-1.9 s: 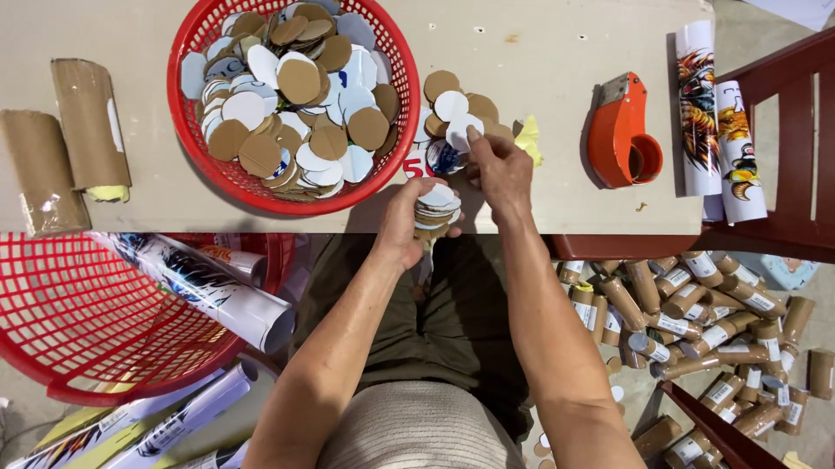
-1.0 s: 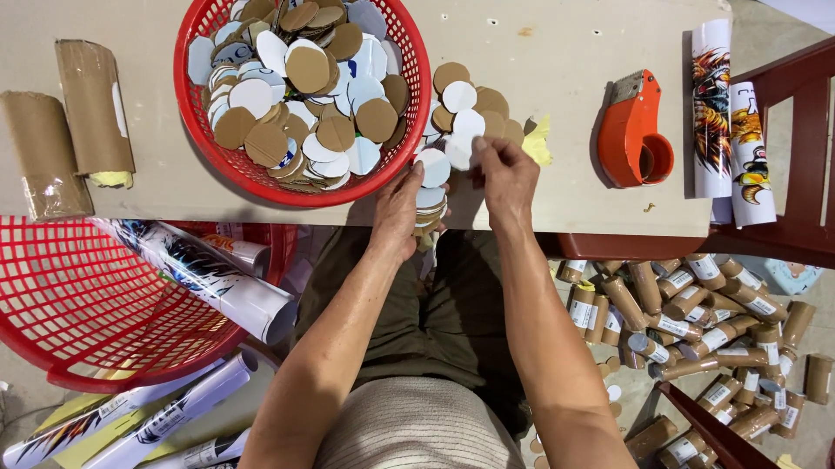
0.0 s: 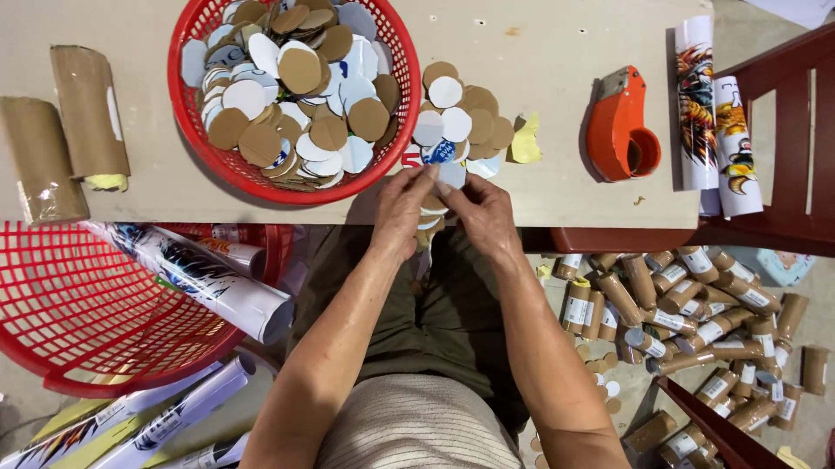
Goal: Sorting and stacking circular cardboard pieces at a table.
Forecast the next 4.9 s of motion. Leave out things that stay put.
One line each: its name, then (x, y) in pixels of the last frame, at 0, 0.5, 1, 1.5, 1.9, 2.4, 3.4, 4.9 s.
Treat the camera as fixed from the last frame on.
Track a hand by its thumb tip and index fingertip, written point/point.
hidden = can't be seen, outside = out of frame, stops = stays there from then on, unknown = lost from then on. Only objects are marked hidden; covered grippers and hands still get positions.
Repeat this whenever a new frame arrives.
stack of cardboard discs: (432, 208) (433, 203) (429, 209) (421, 212) (417, 218) (423, 221) (423, 211) (438, 182)
pale blue disc with printed stripe: hidden hidden hidden hidden hidden (434, 199) (454, 89) (454, 89)
left hand: (432, 169)/(436, 169) (432, 183)/(433, 169) (431, 183)/(432, 182) (417, 186)/(417, 187) (414, 209)/(420, 192) (421, 185)/(430, 189) (421, 180)/(428, 193) (442, 181)/(446, 172)
right hand: (441, 186)/(441, 192) (486, 134)/(469, 157) (466, 157)/(454, 181) (439, 179)/(440, 200) (457, 156)/(453, 178) (442, 194)/(441, 197) (440, 179)/(441, 192) (460, 158)/(456, 168)

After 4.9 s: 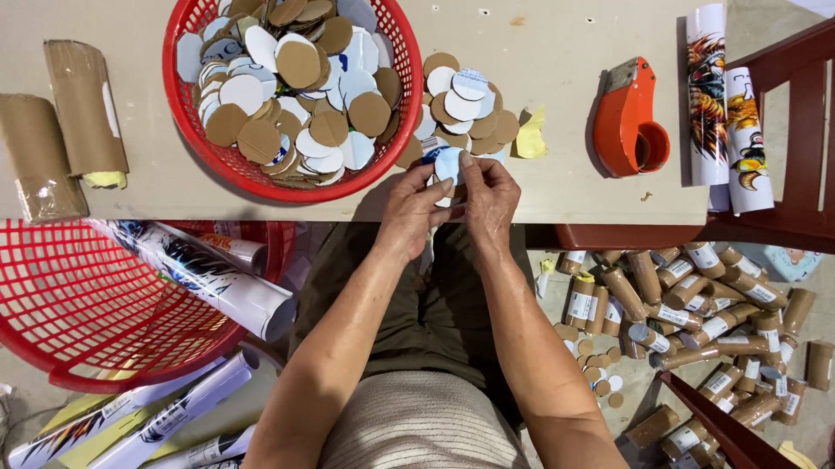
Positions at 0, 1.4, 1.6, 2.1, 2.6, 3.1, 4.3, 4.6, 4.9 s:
red plastic basket of cardboard discs: (292, 81) (292, 81) (292, 81) (292, 81) (292, 81) (286, 77) (248, 81) stops
stack of cardboard discs: hidden hidden hidden hidden (235, 88) (215, 46) (450, 282) (431, 274) (436, 262)
left hand: (447, 179)/(451, 169) (428, 164)/(434, 170) (439, 180)/(439, 166) (257, 133)/(212, 71) (271, 117)/(246, 82) (227, 51)/(208, 32) (454, 251)/(464, 254) (422, 224)/(443, 228) (425, 224)/(441, 228)
right hand: (466, 156)/(462, 166) (452, 179)/(450, 179) (456, 176)/(456, 166) (471, 166)/(487, 151) (456, 211)/(466, 193) (422, 182)/(440, 153) (474, 245)/(458, 239) (463, 234)/(440, 229) (475, 240)/(452, 209)

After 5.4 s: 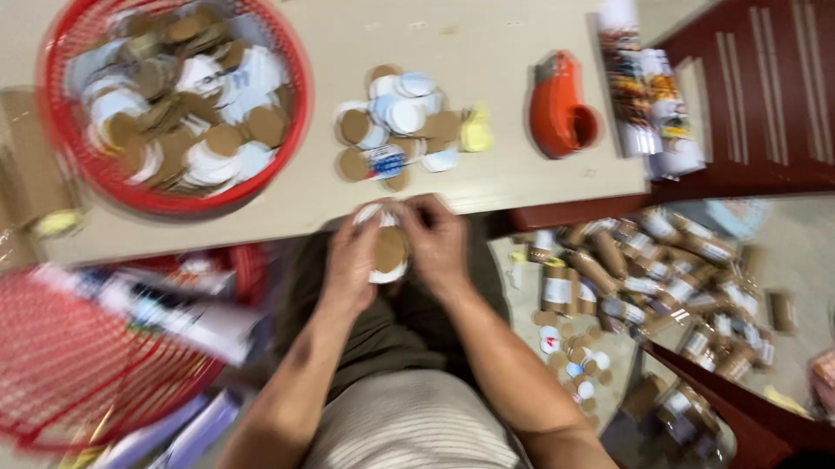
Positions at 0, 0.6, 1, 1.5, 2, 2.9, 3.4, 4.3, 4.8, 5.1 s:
stack of cardboard discs: (385, 244) (376, 214) (370, 205) (378, 223) (371, 223) (359, 208) (354, 209) (362, 200) (358, 201) (356, 210)
left hand: (377, 213)/(386, 203) (356, 178)/(364, 170) (354, 175)/(362, 169) (369, 189)/(382, 187) (371, 190)/(376, 180) (354, 179)/(357, 174) (349, 178)/(352, 182) (354, 152)/(357, 164) (350, 164)/(352, 170) (339, 155)/(351, 173)
right hand: (400, 206)/(403, 207) (379, 209)/(391, 196) (421, 142)/(419, 162) (386, 182)/(388, 180) (379, 165)/(379, 175) (370, 138)/(364, 154) (379, 111)/(383, 110) (370, 148)/(376, 163) (386, 123)/(386, 150) (370, 145)/(379, 164)

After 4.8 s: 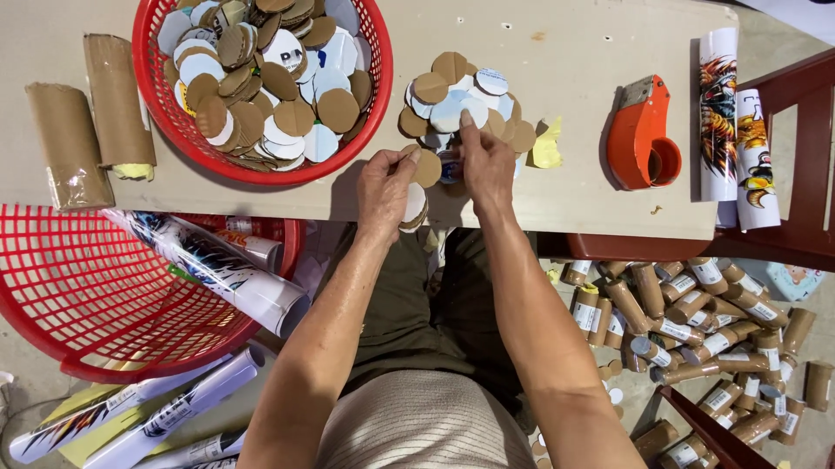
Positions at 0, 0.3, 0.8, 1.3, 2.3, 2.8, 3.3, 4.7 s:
left hand: (416, 155)/(416, 160) (409, 144)/(416, 164) (403, 160)/(415, 170) (402, 174)/(413, 163) (409, 175)/(425, 172) (414, 185)/(420, 171) (401, 183)/(409, 168) (328, 112)/(289, 67)
right hand: (463, 120)/(455, 147) (443, 140)/(445, 159) (432, 198)/(434, 201) (446, 181)/(442, 191) (471, 130)/(484, 129) (471, 136)/(473, 134) (476, 152)/(478, 137) (482, 155)/(500, 140)

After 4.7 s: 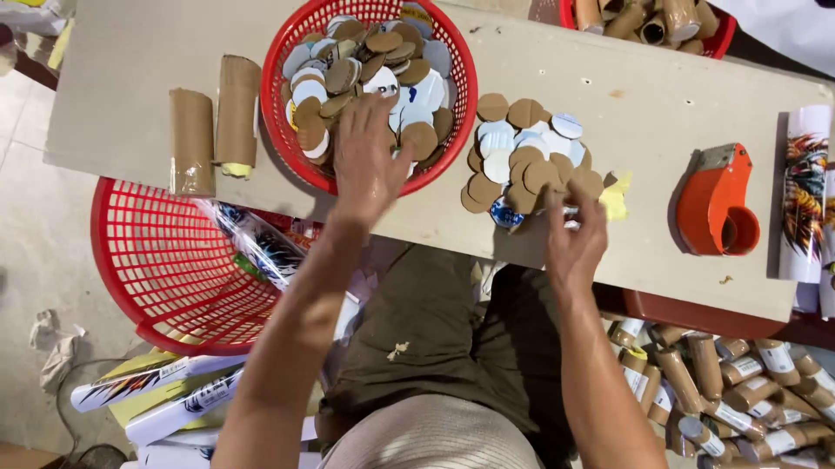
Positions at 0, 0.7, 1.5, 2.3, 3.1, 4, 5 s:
stack of cardboard discs: hidden (364, 91) (345, 96) (524, 182) (485, 268) (480, 242) (458, 242)
left hand: (417, 141)/(391, 100) (383, 119)/(377, 84) (323, 104)/(339, 90) (507, 167)/(535, 156) (489, 256)/(492, 243) (488, 231)/(484, 221) (466, 227)/(467, 218)
right hand: (552, 196)/(571, 185) (520, 291)/(533, 267) (463, 155)/(507, 100) (550, 155)/(538, 157) (507, 272)/(512, 257) (513, 233)/(513, 226) (526, 187)/(534, 187)

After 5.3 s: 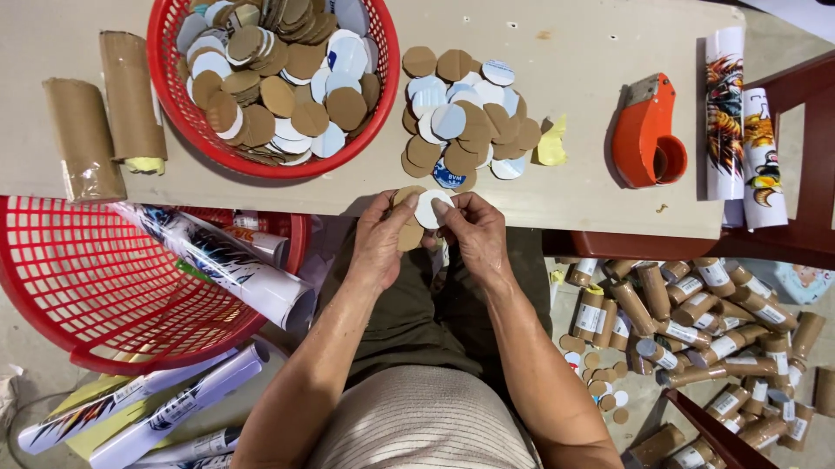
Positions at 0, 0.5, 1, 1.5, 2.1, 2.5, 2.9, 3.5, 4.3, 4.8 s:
stack of cardboard discs: (411, 218) (413, 217) (408, 221) (421, 228) (417, 228) (422, 225) (416, 222) (416, 222) (418, 237) (421, 232)
left hand: (413, 201)/(414, 189) (404, 205)/(416, 199) (403, 195)/(414, 194) (424, 209)/(429, 184) (414, 214)/(423, 202) (427, 201)/(426, 212) (417, 210)/(425, 203) (419, 213)/(427, 202) (415, 214)/(436, 205) (411, 214)/(429, 195)
right hand: (440, 205)/(442, 212) (483, 132)/(479, 139) (450, 184)/(447, 202) (445, 195)/(442, 201) (491, 136)/(480, 153) (438, 215)/(440, 221) (476, 147)/(460, 163) (495, 144)/(483, 158) (487, 180)/(482, 189) (431, 245)/(442, 208)

